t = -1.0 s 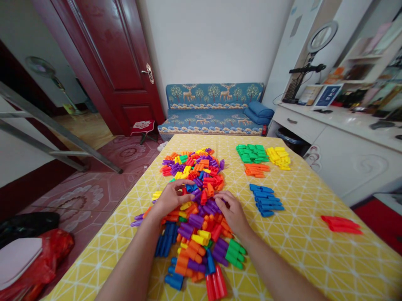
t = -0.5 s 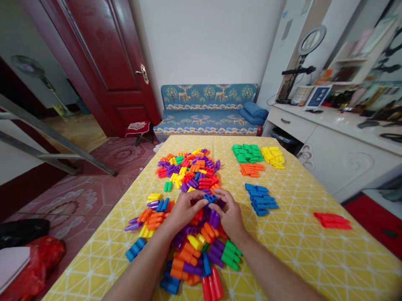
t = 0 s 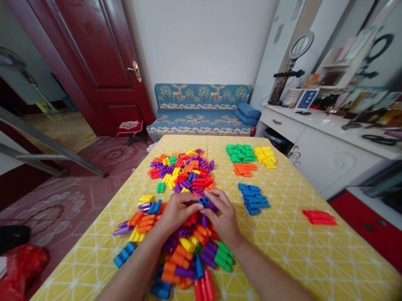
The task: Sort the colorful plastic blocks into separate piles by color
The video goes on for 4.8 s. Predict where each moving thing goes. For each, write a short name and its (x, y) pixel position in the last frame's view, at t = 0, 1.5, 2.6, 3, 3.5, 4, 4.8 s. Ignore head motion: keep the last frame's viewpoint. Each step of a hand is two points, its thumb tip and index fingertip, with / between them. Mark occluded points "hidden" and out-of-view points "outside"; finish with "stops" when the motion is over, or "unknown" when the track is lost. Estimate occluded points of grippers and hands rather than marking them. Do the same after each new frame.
blue plastic block: (204, 202) (255, 191) hidden hidden hidden hidden hidden
blue plastic block: (152, 207) (152, 207) (152, 207) (167, 199) (206, 197) (211, 200) (205, 204)
left hand: (204, 205)/(205, 203) (200, 201)/(203, 201) (149, 210)/(151, 198) (168, 204)/(173, 192) (200, 198)/(210, 194) (204, 206)/(212, 193) (198, 199)/(208, 196)
right hand: (204, 207)/(204, 191) (258, 196)/(251, 186) (203, 208)/(200, 204) (203, 208)/(200, 204) (210, 202)/(209, 189) (214, 202)/(212, 195) (206, 212)/(209, 203)

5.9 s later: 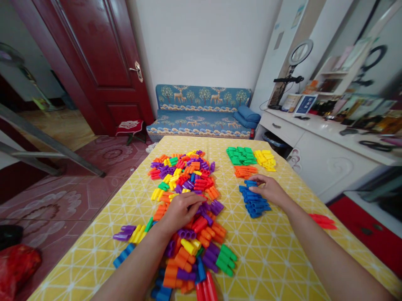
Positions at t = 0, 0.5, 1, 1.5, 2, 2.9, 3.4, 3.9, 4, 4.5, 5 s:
blue plastic block: (251, 184) (247, 185) (244, 188) (244, 184) (243, 184) (246, 186) stops
right hand: (250, 187)/(249, 181) (251, 188)/(246, 183) (242, 184)/(241, 182) (242, 186)/(240, 182) (242, 189)/(241, 183) (247, 184)/(248, 184) (260, 189)/(258, 182) (259, 195)/(258, 185) (259, 194)/(259, 185) (266, 190)/(267, 185) (239, 199)/(239, 185)

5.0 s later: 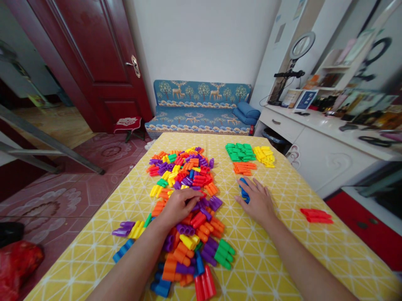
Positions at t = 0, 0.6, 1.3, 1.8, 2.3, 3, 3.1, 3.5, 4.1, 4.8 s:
orange plastic block: (211, 189) (211, 189) (209, 191) (209, 191) (207, 192) (205, 196) (210, 192) (260, 176) (258, 171) (256, 170)
left hand: (197, 198)/(205, 197) (198, 197)/(204, 194) (201, 200)/(205, 191) (197, 194)/(201, 189) (196, 194)/(200, 184) (199, 199)/(205, 191) (199, 199)/(204, 190) (198, 197)/(203, 192) (200, 197)/(204, 194) (186, 183)/(188, 176)
right hand: (238, 195)/(238, 181) (231, 196)/(232, 179) (210, 196)/(207, 188) (208, 197)/(208, 187) (207, 198)/(208, 189) (204, 201)/(206, 193) (214, 192)/(213, 187) (261, 176)/(265, 176) (256, 173)/(261, 170) (201, 196)/(204, 179)

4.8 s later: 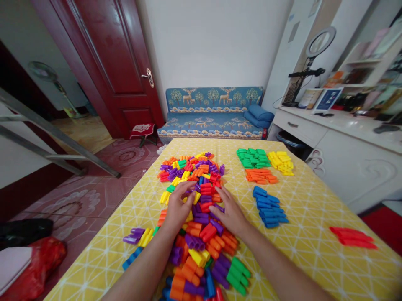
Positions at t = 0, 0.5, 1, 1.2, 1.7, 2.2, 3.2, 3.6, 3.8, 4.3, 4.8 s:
orange plastic block: (203, 169) (202, 170) (196, 178) (199, 183) (209, 198) (209, 196) (209, 196) (208, 197) (207, 198) (207, 197) (205, 195)
left hand: (196, 192)/(198, 184) (196, 177)/(203, 165) (195, 180)/(201, 181) (192, 188)/(198, 190) (202, 208)/(211, 209) (201, 208)/(210, 208) stops
right hand: (211, 206)/(214, 187) (212, 202)/(212, 194) (213, 201)/(211, 199) (214, 201)/(213, 194) (217, 200)/(217, 185) (230, 187)/(237, 177) (250, 175)/(254, 166) (268, 174)/(267, 172) (268, 199)/(267, 190) (249, 175)/(257, 171) (233, 179)/(235, 173)

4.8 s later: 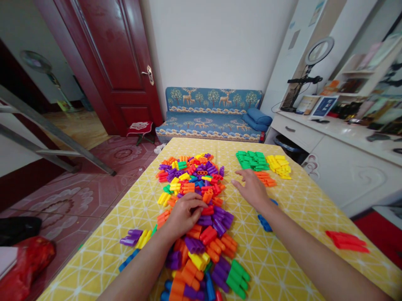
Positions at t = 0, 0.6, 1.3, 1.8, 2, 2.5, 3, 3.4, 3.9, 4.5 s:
orange plastic block: (207, 196) (207, 197) (260, 171) (262, 175) (262, 175) (262, 175) (262, 175) (262, 175) (262, 175) hidden
orange plastic block: (188, 188) (188, 188) (188, 188) (190, 189) (190, 188) (193, 190) (188, 187) (195, 188) (206, 190) (260, 176)
left hand: (200, 208)/(209, 208) (204, 210)/(211, 215) (198, 202)/(206, 202) (190, 195)/(196, 191) (190, 196)/(196, 192) (191, 198)/(194, 185) (187, 191)/(190, 184) (194, 199)/(203, 201) (200, 209)/(211, 214) (198, 206)/(208, 210)
right hand: (234, 181)/(236, 175) (207, 202)/(205, 192) (261, 174)/(260, 169) (235, 188)/(231, 182) (216, 198)/(210, 183) (210, 197)/(204, 188) (204, 203)/(195, 197) (201, 199)/(200, 192) (209, 193)/(210, 186) (273, 177)/(274, 176)

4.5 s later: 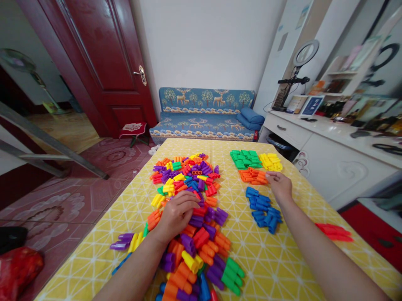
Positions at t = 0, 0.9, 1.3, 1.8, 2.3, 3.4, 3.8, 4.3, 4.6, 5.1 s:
orange plastic block: (253, 174) (253, 174) (255, 176) (258, 178) (261, 180) stops
yellow plastic block: hidden hidden hidden hidden hidden hidden (171, 187) (172, 187) (177, 179) (208, 198)
left hand: (193, 206)/(203, 209) (192, 206)/(201, 209) (191, 206)/(201, 209) (191, 205)/(200, 209) (190, 199)/(195, 197) (179, 178)/(184, 176) (169, 193)/(178, 183) (173, 192)/(178, 181) (186, 175)/(187, 176) (217, 203)/(216, 191)
right hand: (266, 174)/(266, 174) (258, 177)/(252, 171) (256, 179)/(253, 171) (259, 181)/(258, 176) (215, 198)/(213, 192) (213, 198)/(210, 199) (212, 198)/(209, 199) (212, 199)/(209, 200) (212, 199)/(210, 197) (211, 205)/(210, 191)

